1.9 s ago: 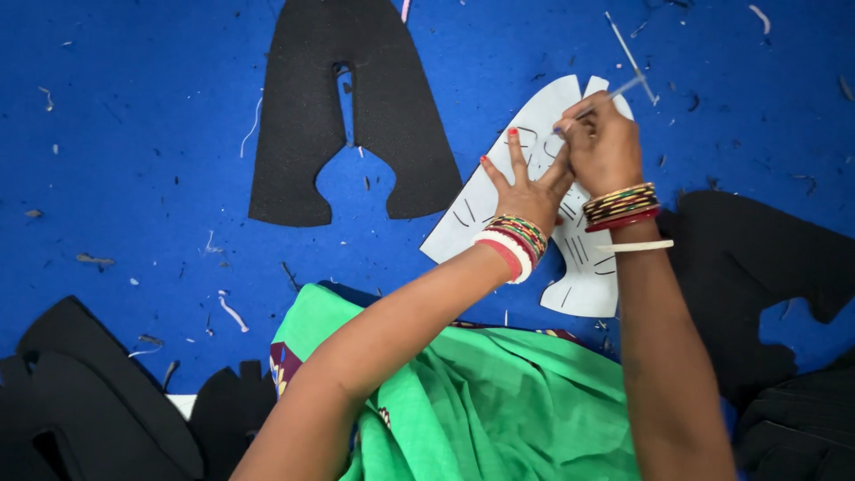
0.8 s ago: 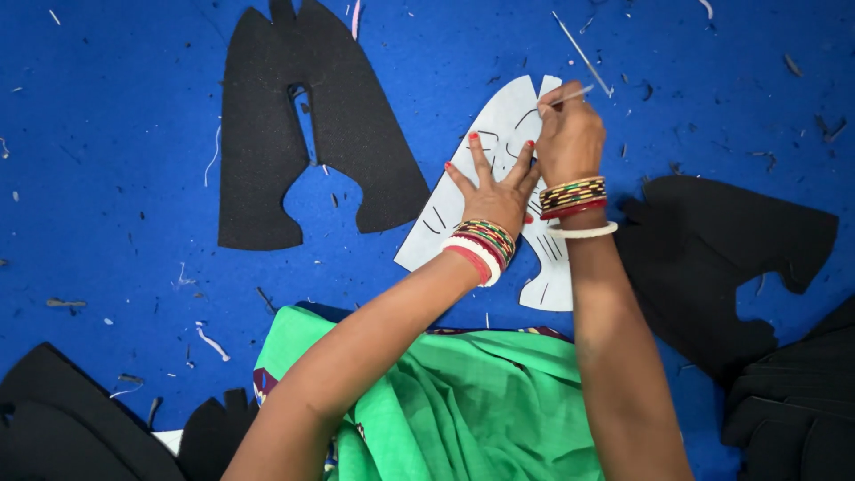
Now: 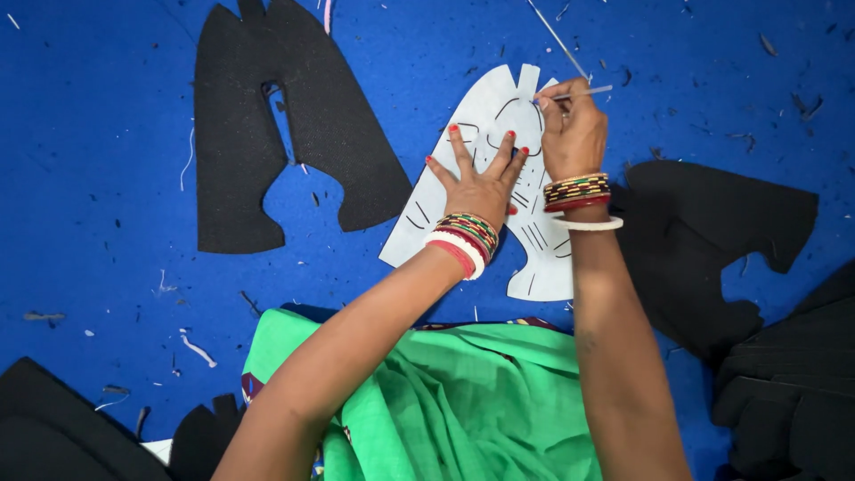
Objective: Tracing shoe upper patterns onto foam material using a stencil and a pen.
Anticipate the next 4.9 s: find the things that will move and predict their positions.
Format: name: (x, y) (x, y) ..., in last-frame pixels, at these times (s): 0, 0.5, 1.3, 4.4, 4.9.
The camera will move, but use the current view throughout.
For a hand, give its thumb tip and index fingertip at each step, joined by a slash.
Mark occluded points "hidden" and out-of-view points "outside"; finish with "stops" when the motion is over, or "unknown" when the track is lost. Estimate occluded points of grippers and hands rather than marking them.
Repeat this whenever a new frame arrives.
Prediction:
white shoe upper stencil: (492, 182) (495, 183) (496, 181) outside (602, 131)
thin clear pen: (574, 94) (584, 144) (603, 137) hidden (709, 276)
black foam shoe upper: (704, 234) (704, 234) (704, 234) (532, 196) (519, 229)
left hand: (512, 208)/(525, 146) (512, 209)/(524, 146) (510, 206)/(523, 148) (452, 159)/(492, 151) (429, 92)/(487, 128)
right hand: (545, 95)/(551, 96) (548, 144)/(556, 145) (566, 138)/(570, 137) outside (677, 238)/(688, 225)

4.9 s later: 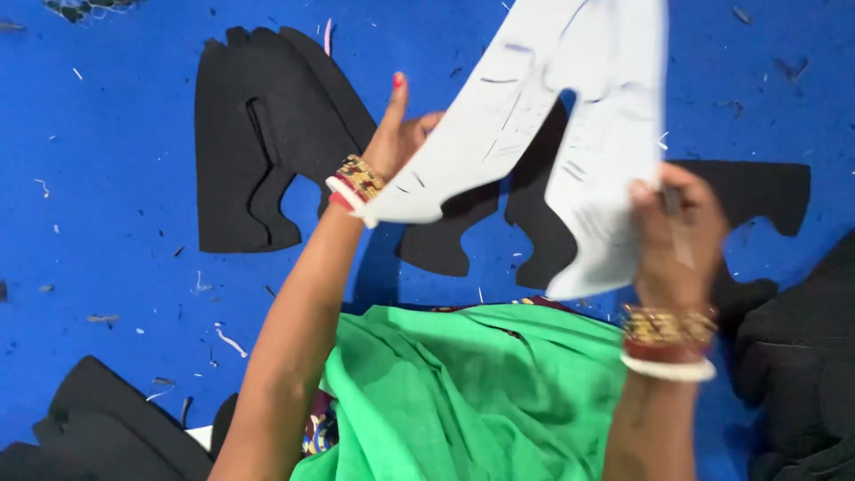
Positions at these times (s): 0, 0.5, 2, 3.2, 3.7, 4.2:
white shoe upper stencil: (561, 100) (510, 174) (502, 179) stops
thin clear pen: (677, 224) (586, 222) (578, 219) (562, 127) (587, 126) (601, 131)
left hand: (403, 84)/(463, 114) (446, 180)/(430, 161) (531, 211)/(528, 153) stops
right hand: (642, 191)/(653, 179) (569, 200)/(587, 192) (582, 201)/(589, 188) (544, 138)/(544, 134) (560, 133)/(562, 130) (574, 138)/(577, 135)

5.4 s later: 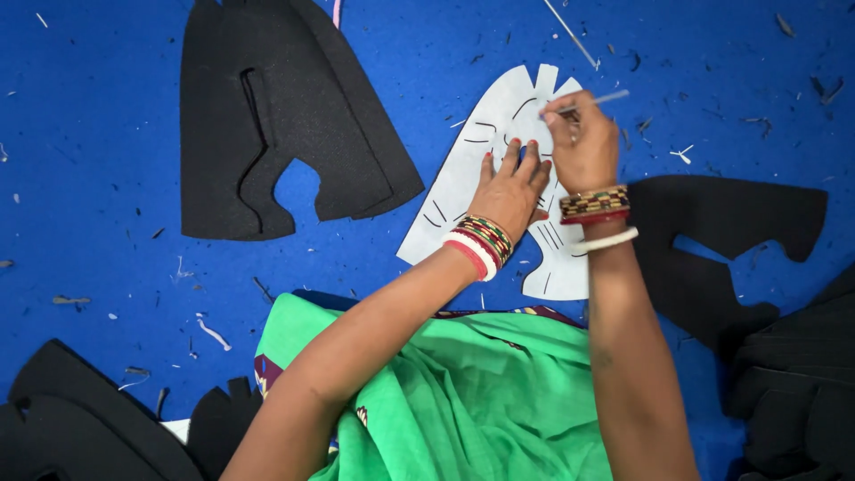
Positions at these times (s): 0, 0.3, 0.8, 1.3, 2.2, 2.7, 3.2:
thin clear pen: (586, 103) (550, 99) (561, 91) (535, 117) (530, 95) (506, 101) (510, 122)
left hand: (545, 217)/(545, 161) (541, 216)/(548, 159) (545, 217)/(546, 161) (543, 210)/(543, 172) (544, 213)/(548, 173) (537, 200)/(544, 178) (546, 212)/(548, 177)
right hand: (549, 114)/(552, 109) (523, 113)/(525, 105) (528, 109)/(530, 104) (515, 133)/(515, 126) (498, 116)/(500, 110) (486, 116)/(486, 111) (502, 129)/(501, 125)

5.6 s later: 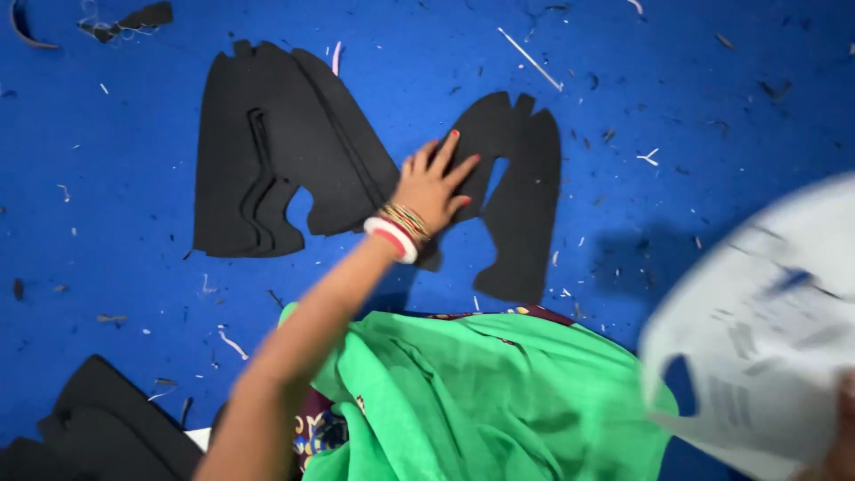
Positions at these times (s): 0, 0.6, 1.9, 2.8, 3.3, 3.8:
white shoe upper stencil: hidden (520, 190) (487, 168) stops
thin clear pen: hidden (596, 205) (566, 167) (551, 180) (549, 179) (565, 206)
black foam shoe upper: (497, 194) (468, 188) (478, 195) hidden hidden hidden
left hand: (466, 203)/(475, 160) (440, 201)/(444, 167) (416, 155)/(431, 145) (437, 185)/(415, 149) (471, 170)/(490, 139) (500, 185)/(492, 145)

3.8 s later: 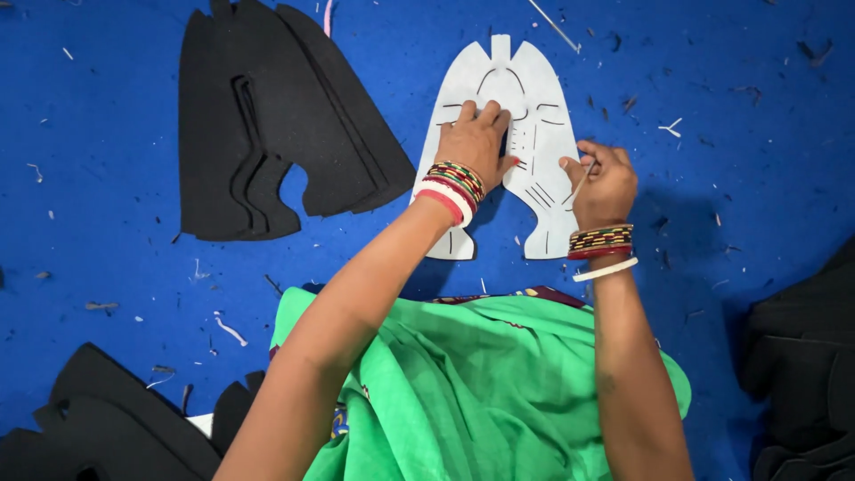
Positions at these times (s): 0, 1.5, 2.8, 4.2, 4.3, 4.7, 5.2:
thin clear pen: (581, 182) (595, 236) (480, 68) (501, 77) (496, 81) (492, 89) (477, 91)
left hand: (512, 159)/(505, 115) (506, 174)/(504, 118) (507, 171)/(497, 140) (512, 172)/(498, 129) (511, 170)/(500, 128) (509, 170)/(505, 133) (509, 170)/(506, 134)
right hand: (562, 163)/(582, 148) (562, 234)/(593, 197) (459, 91)/(461, 83) (483, 102)/(485, 96) (481, 102)/(483, 96) (478, 105)/(480, 102) (479, 107)/(485, 106)

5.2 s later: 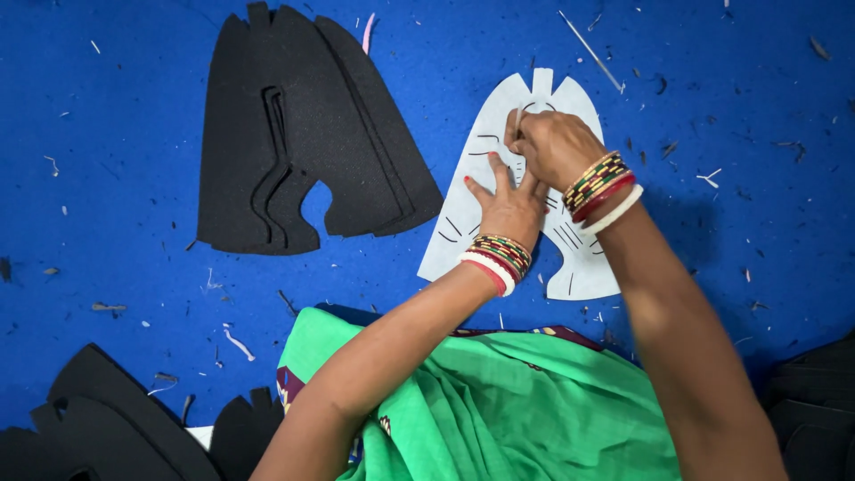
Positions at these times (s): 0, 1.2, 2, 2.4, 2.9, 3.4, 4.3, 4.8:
thin clear pen: (518, 124) (626, 85) (612, 122) (598, 143) (633, 126) (604, 142) (630, 127) hidden
right hand: (518, 141)/(524, 140) (582, 95)/(587, 92) (578, 130)/(582, 127) (567, 153)/(572, 147) (598, 134)/(601, 129) (576, 148)/(580, 145) (598, 137)/(602, 133) (623, 182)/(628, 173)

